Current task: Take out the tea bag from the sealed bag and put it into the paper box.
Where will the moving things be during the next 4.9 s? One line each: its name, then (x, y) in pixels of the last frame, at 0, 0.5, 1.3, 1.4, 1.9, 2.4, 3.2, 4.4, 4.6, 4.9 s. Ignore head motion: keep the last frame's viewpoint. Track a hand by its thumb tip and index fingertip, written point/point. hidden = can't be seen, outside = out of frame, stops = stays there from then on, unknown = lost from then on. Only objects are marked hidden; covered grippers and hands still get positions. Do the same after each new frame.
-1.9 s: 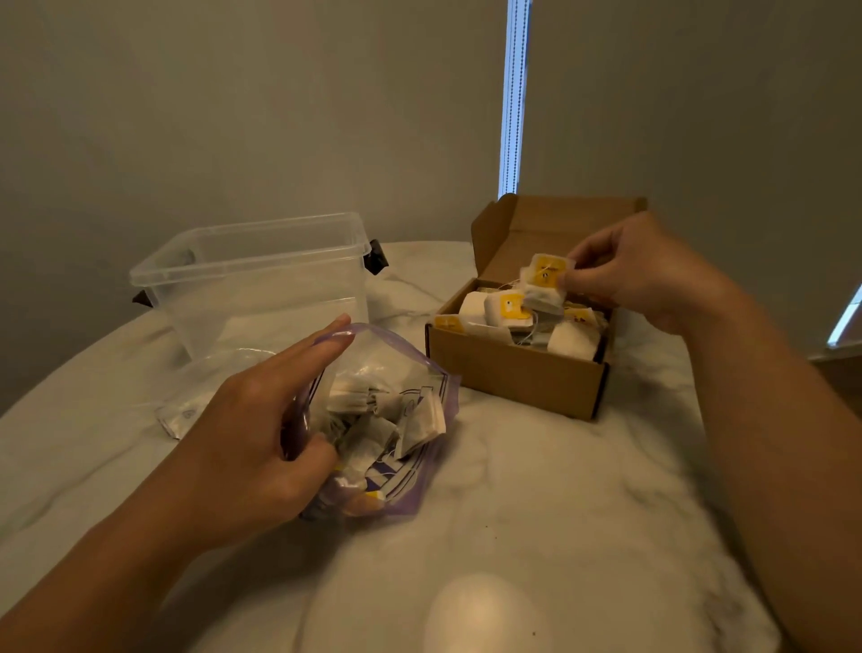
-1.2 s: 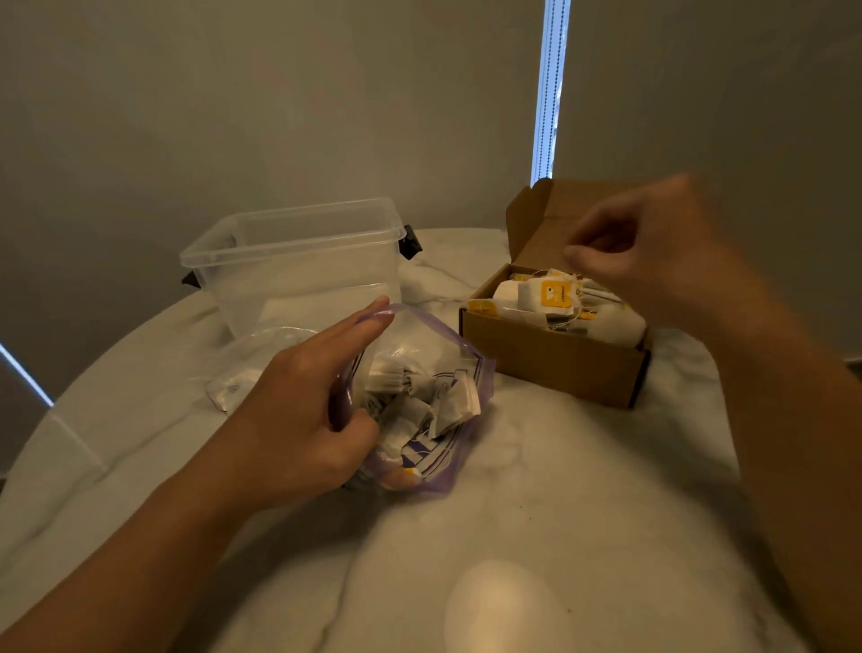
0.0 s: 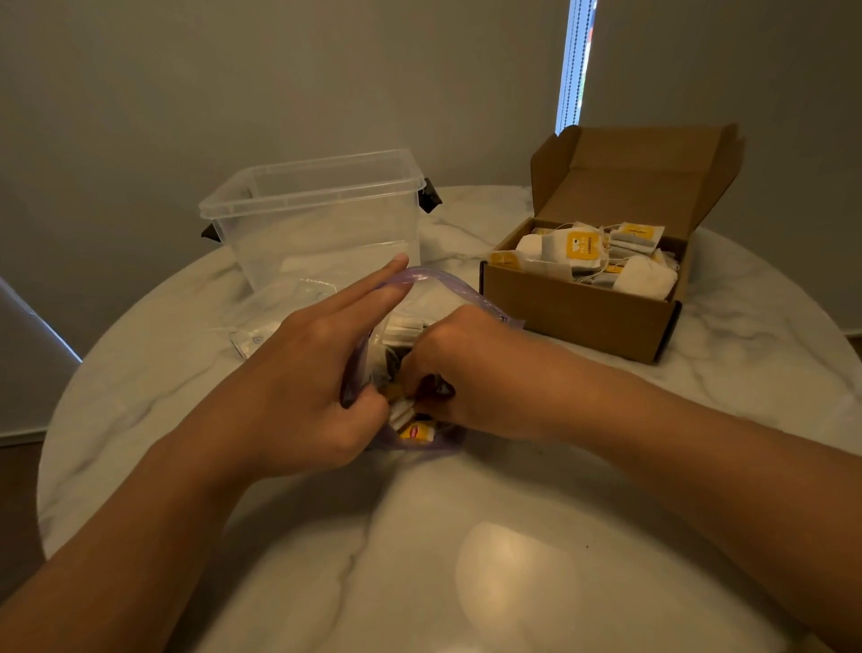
clear zip bag with purple seal: (397, 350) (402, 353) (395, 349) (395, 349) (399, 351) (396, 352) (433, 356) (430, 355) (430, 353) (420, 354)
tea bag with yellow tag: (403, 407) (430, 405) (429, 409) (429, 409) (437, 410) (440, 415) (574, 239) (525, 240) stops
left hand: (373, 387)/(416, 274) (374, 385)/(420, 272) (377, 384)/(416, 270) (377, 383)/(418, 269) (373, 383)/(420, 272) (380, 382)/(421, 271) (385, 384)/(424, 266) (385, 377)/(420, 263) stops
right hand: (410, 401)/(389, 392) (426, 370)/(410, 370) (426, 395)/(395, 369) (425, 395)/(394, 368) (421, 373)/(407, 363) (426, 375)/(412, 383) (590, 226)/(580, 205) (531, 204)/(534, 194) (494, 246)/(492, 236) (451, 325)/(435, 306)

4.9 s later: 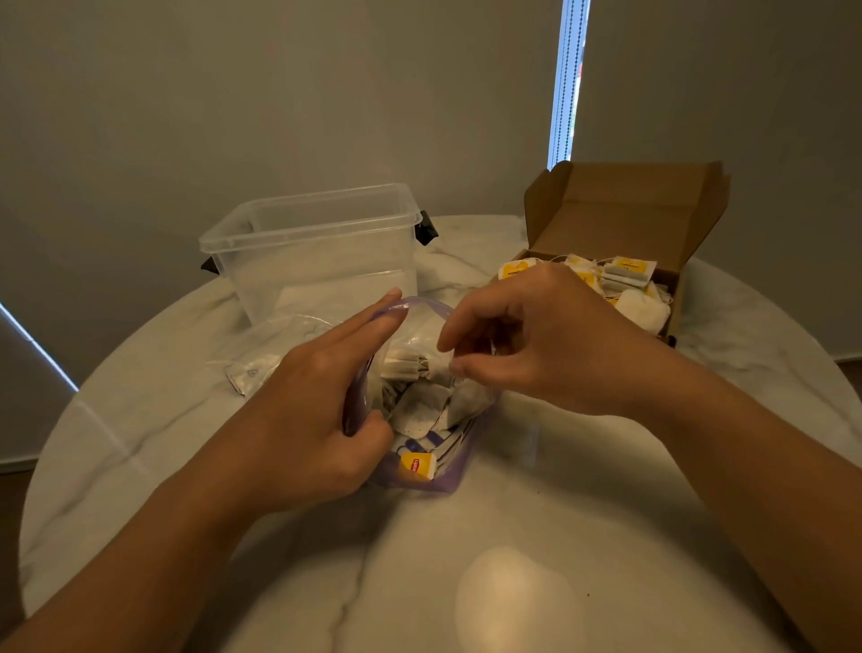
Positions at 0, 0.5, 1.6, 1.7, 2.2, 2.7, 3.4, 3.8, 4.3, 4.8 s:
tea bag with dangling yellow tag: (419, 408) (414, 410) (431, 368) (441, 349) (535, 171) (578, 219) (588, 242) (596, 258) stops
tea bag with dangling yellow tag: (469, 400) (469, 400) (469, 400) (469, 400) (469, 400) (469, 400) (469, 400) (464, 403) (458, 406) (452, 410)
right hand: (446, 361)/(430, 342) (439, 415)/(411, 410) (451, 337)/(438, 336) (462, 317)/(453, 317) (574, 137)/(563, 137) (603, 197)/(597, 198) (530, 247)/(523, 239) (424, 408)/(396, 389) (432, 400)/(422, 398) (426, 377)/(415, 380)

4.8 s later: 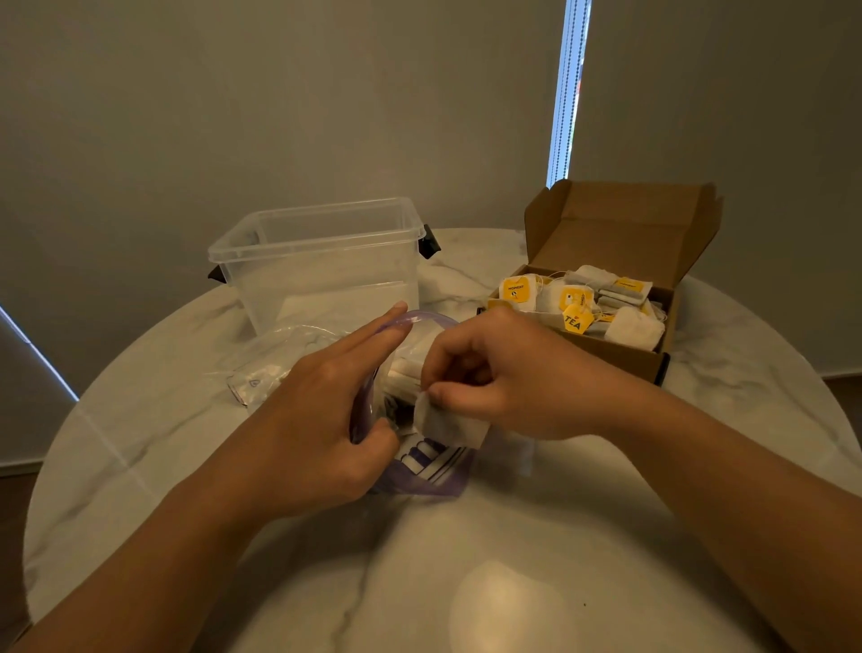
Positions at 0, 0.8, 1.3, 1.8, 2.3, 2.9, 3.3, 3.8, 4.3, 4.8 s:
clear zip bag with purple seal: (404, 397) (427, 401) (427, 401) (430, 399) (429, 400) (416, 399) (411, 399) (411, 397) (406, 399) (425, 398)
tea bag with dangling yellow tag: (454, 421) (531, 300) (639, 164) (618, 273) (619, 287) stops
tea bag with yellow tag: hidden (461, 399) (461, 399) (461, 399) (461, 399) (461, 399) (453, 401) (442, 402) (470, 367) (506, 320)
right hand: (429, 389)/(418, 392) (537, 261)/(519, 257) (653, 139)/(634, 133) (615, 249)/(614, 248) (636, 243)/(633, 240) (452, 404)/(430, 384) (457, 403)/(431, 396) (456, 395)/(434, 385) (426, 408)/(398, 404) (513, 303)/(501, 288)

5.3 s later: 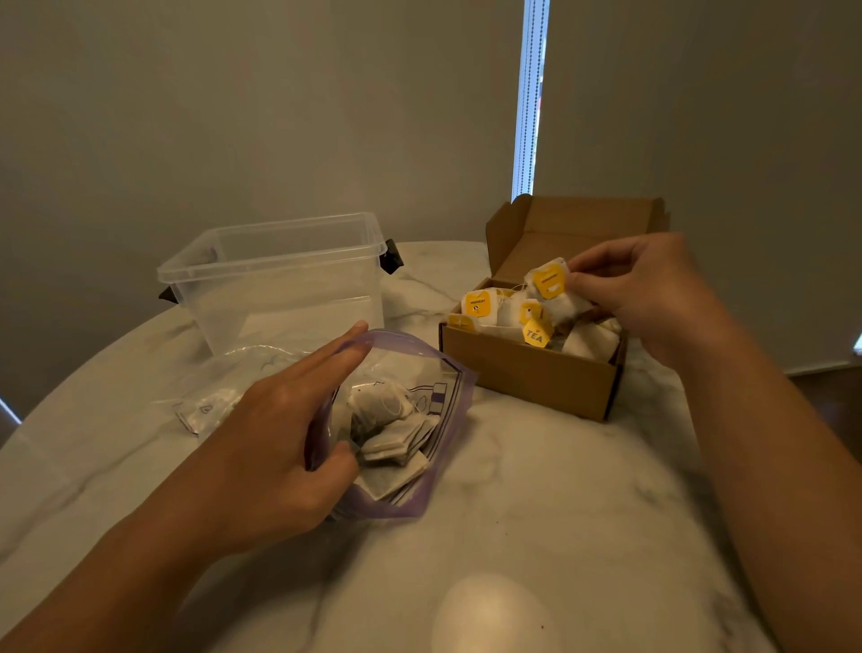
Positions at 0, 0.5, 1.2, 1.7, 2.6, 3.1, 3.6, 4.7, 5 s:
clear zip bag with purple seal: (387, 420) (386, 418) (387, 417) (399, 391) (396, 398) (395, 397) (394, 396) (407, 397) (410, 397)
tea bag with yellow tag: (551, 288) (514, 273) (510, 285) stops
tea bag with yellow tag: (393, 439) (393, 439) (393, 439) (393, 439) (416, 410) (429, 403) (437, 413) (571, 284) (545, 320)
left hand: (354, 446)/(379, 334) (354, 448)/(383, 335) (352, 442)/(383, 328) (394, 416)/(415, 311) (391, 429)/(419, 328) (388, 426)/(414, 325) (391, 426)/(414, 325) (397, 431)/(435, 328) (395, 432)/(431, 329)
right hand: (563, 280)/(564, 271) (526, 270)/(531, 255) (535, 238)/(535, 236) (442, 372)/(437, 365) (434, 391)/(415, 385) (456, 384)/(439, 378) (466, 385)/(434, 379) (579, 260)/(565, 243) (541, 299)/(538, 287)

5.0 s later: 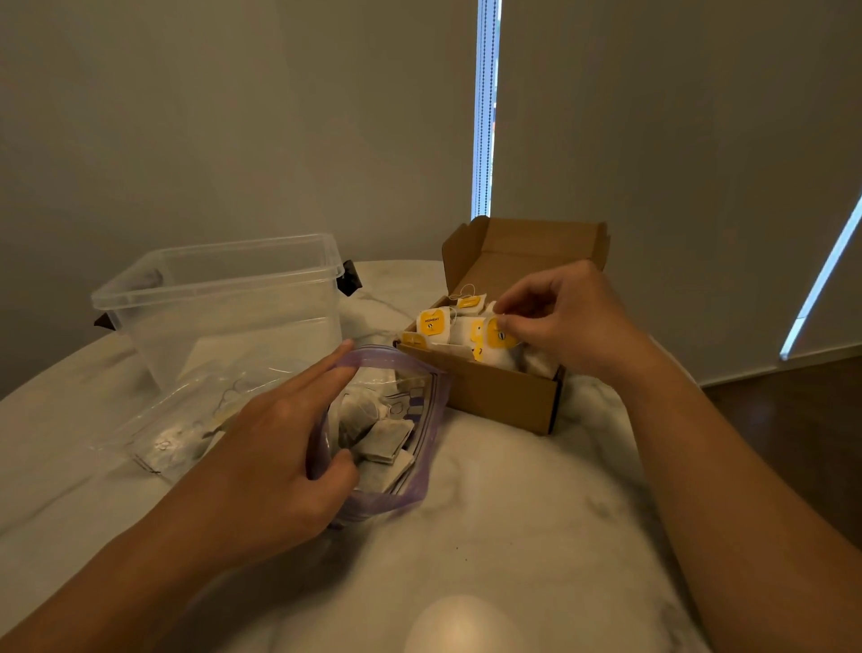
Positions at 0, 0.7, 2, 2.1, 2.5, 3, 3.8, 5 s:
clear zip bag with purple seal: (366, 424) (361, 423) (350, 425) (351, 426) (350, 426) (349, 424) (362, 422) (341, 434)
tea bag with yellow tag: (384, 439) (384, 439) (384, 423) (388, 429) (396, 437) (399, 424) (462, 320) (458, 335)
left hand: (351, 461)/(386, 354) (346, 455)/(369, 345) (347, 455)/(381, 354) (347, 455)/(381, 352) (351, 456)/(381, 355) (345, 454)/(376, 354) (349, 455)/(371, 344) (346, 480)/(383, 354)
right hand: (496, 320)/(493, 309) (468, 328)/(458, 318) (409, 403)/(406, 404) (408, 402)/(408, 403) (407, 399)/(403, 398) (412, 419)/(408, 401) (460, 297)/(459, 284) (378, 488)/(346, 485)

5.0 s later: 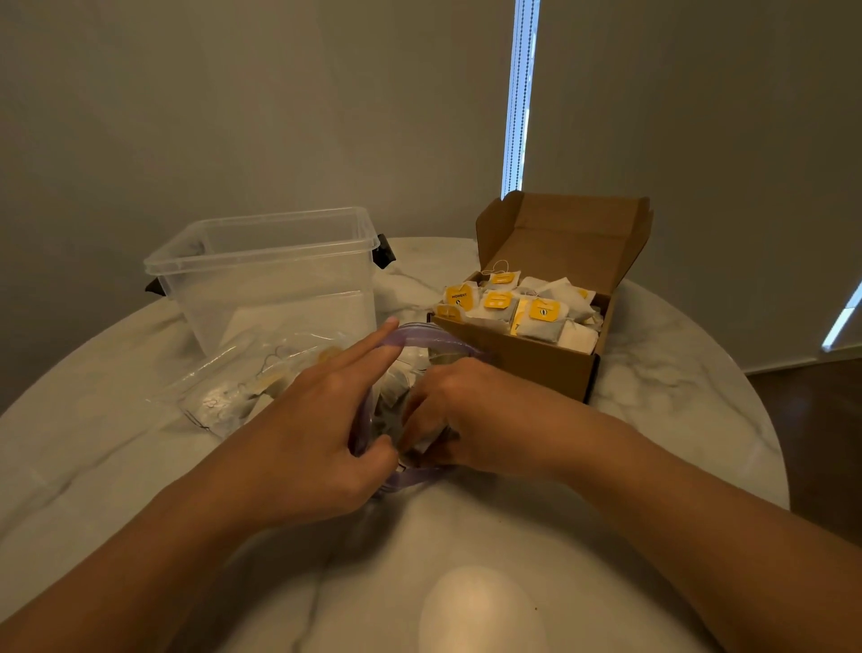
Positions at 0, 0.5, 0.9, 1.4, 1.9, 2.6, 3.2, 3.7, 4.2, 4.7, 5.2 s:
clear zip bag with purple seal: (384, 397) (383, 400) (387, 397) (399, 396) (408, 394) (401, 395) (396, 388) (385, 390) stops
tea bag with yellow tag: hidden (400, 460) (416, 424) (511, 308) (563, 274) (516, 281) hidden hidden hidden hidden hidden
tea bag with yellow tag: (392, 385) (392, 385) (392, 385) (392, 385) (392, 385) (392, 385) (392, 385) (392, 385) (390, 391) (419, 398) (414, 411)
left hand: (389, 440)/(423, 323) (394, 440)/(424, 325) (397, 435)/(427, 325) (398, 439)/(438, 327) (398, 441)/(448, 330) (390, 438)/(416, 320) (385, 431)/(414, 313) stops
right hand: (415, 451)/(385, 447) (403, 459)/(384, 460) (427, 398)/(416, 398) (532, 279)/(522, 277) (578, 257)/(582, 250) (503, 263)/(505, 260) (490, 250)/(486, 253) (408, 386)/(391, 359) (394, 391)/(377, 376) (404, 389)/(423, 397) (405, 402)/(399, 380)

